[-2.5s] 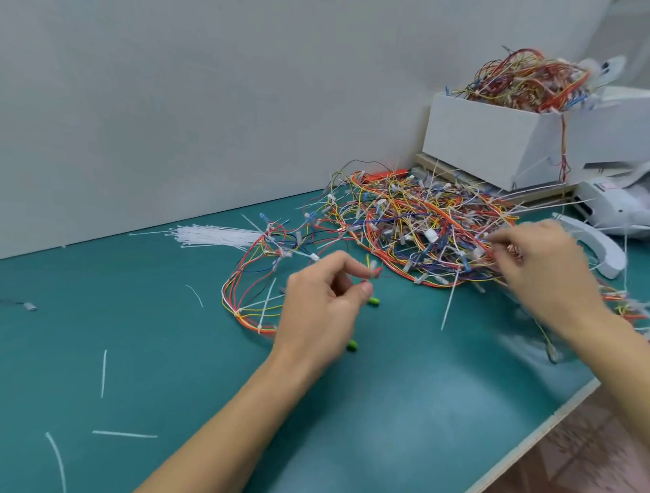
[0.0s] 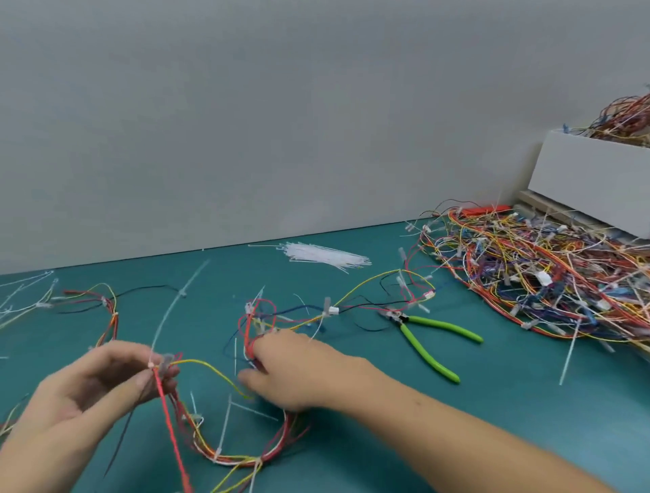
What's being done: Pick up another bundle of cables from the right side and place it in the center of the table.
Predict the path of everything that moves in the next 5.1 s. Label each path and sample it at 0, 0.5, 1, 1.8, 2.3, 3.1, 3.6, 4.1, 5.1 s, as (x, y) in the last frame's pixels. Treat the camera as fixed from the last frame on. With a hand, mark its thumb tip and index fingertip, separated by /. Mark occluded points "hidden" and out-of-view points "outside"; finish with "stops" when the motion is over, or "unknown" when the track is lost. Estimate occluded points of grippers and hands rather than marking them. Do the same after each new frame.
multicolored cable bundle with zip ties: (266, 452) (281, 411) (294, 394) (277, 338) (249, 321) (241, 324) (248, 336) (242, 329) (261, 346)
thin red and black wire: hidden hidden hidden hidden (351, 290) (329, 269) (320, 272) (339, 279) (419, 147)
left hand: (157, 382)/(157, 375) (116, 382)/(119, 396) (318, 306)/(290, 292) (292, 262)/(273, 246) (240, 234)/(224, 225) (199, 242)/(193, 242) (204, 248)/(200, 250) (186, 245)/(176, 246) (222, 267)/(214, 269)
right hand: (243, 371)/(272, 370) (330, 347)/(327, 361) (354, 306)/(340, 287) (365, 275)/(362, 280) (383, 265)/(391, 270) (364, 338)/(351, 323) (329, 272)/(330, 266) (329, 291)/(333, 303) (445, 95)/(433, 107)

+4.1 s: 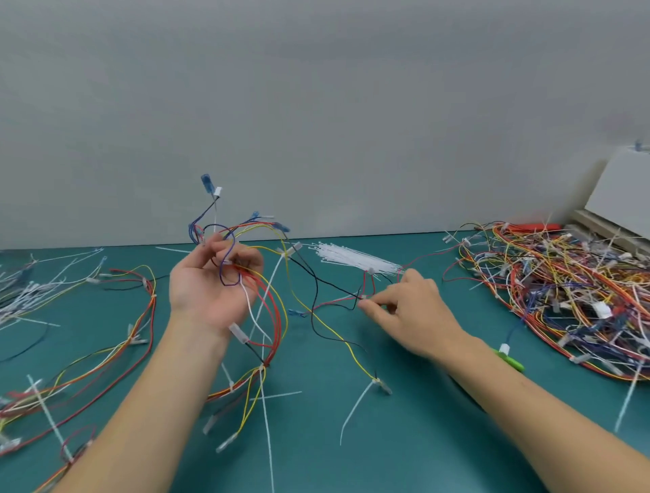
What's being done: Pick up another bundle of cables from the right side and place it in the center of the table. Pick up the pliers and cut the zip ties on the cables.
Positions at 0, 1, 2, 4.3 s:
multicolored cable bundle with zip ties: (270, 325) (288, 345) (294, 358) (294, 370)
thin red and black wire: (374, 287) (476, 157) (489, 218) hidden
left hand: (228, 238)/(219, 238) (259, 263)/(252, 264) (279, 293)/(282, 292) unknown
right hand: (362, 297)/(364, 310) (512, 102)/(497, 115) (505, 230)/(533, 214) unknown

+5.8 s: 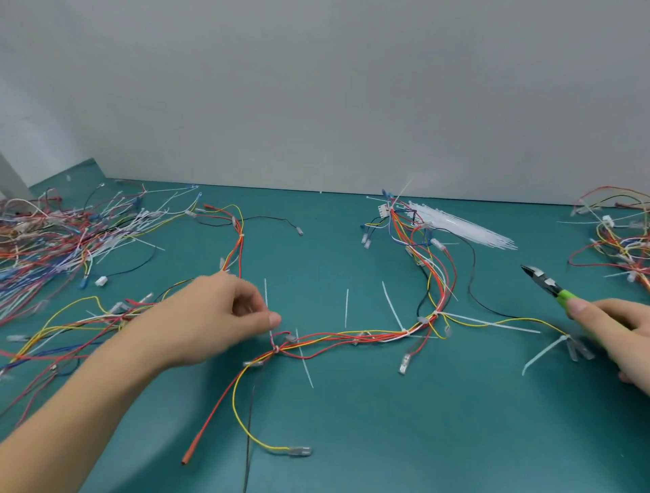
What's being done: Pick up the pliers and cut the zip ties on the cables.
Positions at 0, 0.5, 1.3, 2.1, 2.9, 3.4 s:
multicolored cable bundle with zip ties: (411, 327) (422, 329) (392, 326) (408, 360) (407, 354) (413, 350)
green-handled cutting pliers: (564, 297) (587, 311) (408, 248) (415, 275) (441, 254) (452, 251)
left hand: (281, 319)/(263, 324) (311, 316)/(305, 301) (381, 329)/(357, 285) (370, 330)/(363, 312) (388, 332)/(382, 343) (406, 334)/(395, 342)
right hand: (609, 313)/(612, 315) (614, 306)/(614, 313) (366, 302)/(376, 282) (381, 329)/(385, 302) (388, 309)/(404, 282) (389, 298)/(412, 275)

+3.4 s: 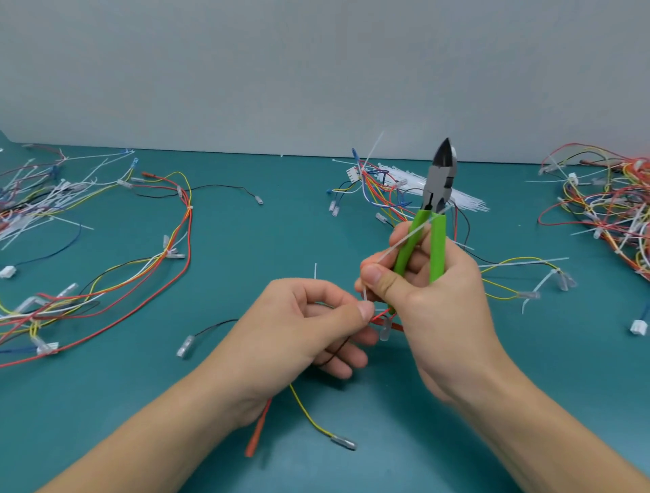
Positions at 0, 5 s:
multicolored cable bundle with zip ties: (386, 320) (411, 288)
green-handled cutting pliers: (432, 215) (393, 328)
left hand: (382, 314)/(370, 323) (317, 301)/(332, 293)
right hand: (362, 273)/(387, 245) (406, 299)/(410, 377)

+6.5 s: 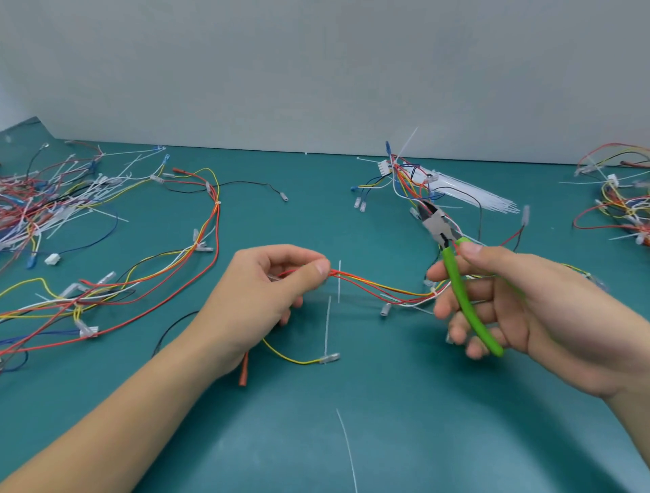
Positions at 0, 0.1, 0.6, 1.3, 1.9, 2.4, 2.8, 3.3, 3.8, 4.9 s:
multicolored cable bundle with zip ties: (416, 295) (413, 295) (422, 292) (440, 283) (440, 289) (447, 275) (438, 258) (440, 240) (451, 243) hidden
green-handled cutting pliers: (453, 259) (460, 244) (501, 221) (475, 253) (484, 245) (535, 221) (505, 262) (500, 281) (493, 301) hidden
left hand: (322, 263)/(326, 264) (332, 272)/(326, 269) (328, 279)/(329, 269) (435, 287)/(420, 289) (427, 296)/(423, 293) (434, 280)/(420, 293) (424, 265)/(416, 272) (413, 251)/(414, 251) (414, 249)/(419, 250) unknown
right hand: (453, 253)/(426, 281) (449, 266)/(431, 273) (499, 236)/(458, 237) (432, 302)/(443, 268) (440, 280)/(452, 263) (463, 256)/(481, 239) (524, 241)/(453, 298) unknown

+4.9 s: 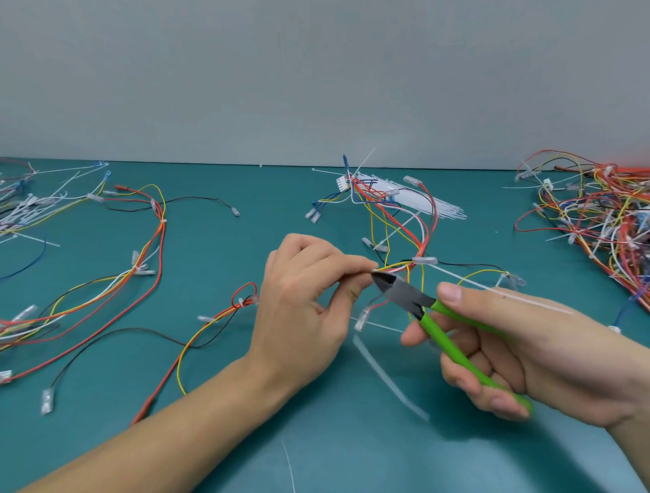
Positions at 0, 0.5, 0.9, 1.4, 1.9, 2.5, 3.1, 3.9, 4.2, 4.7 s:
multicolored cable bundle with zip ties: hidden (371, 254) (391, 274) (409, 301) (420, 312) (409, 288) (396, 276) (394, 270) (400, 277) (404, 281)
green-handled cutting pliers: hidden (519, 220) (511, 226) (478, 246) (514, 232) (521, 228) (513, 229) (460, 321) (461, 324) (465, 326)

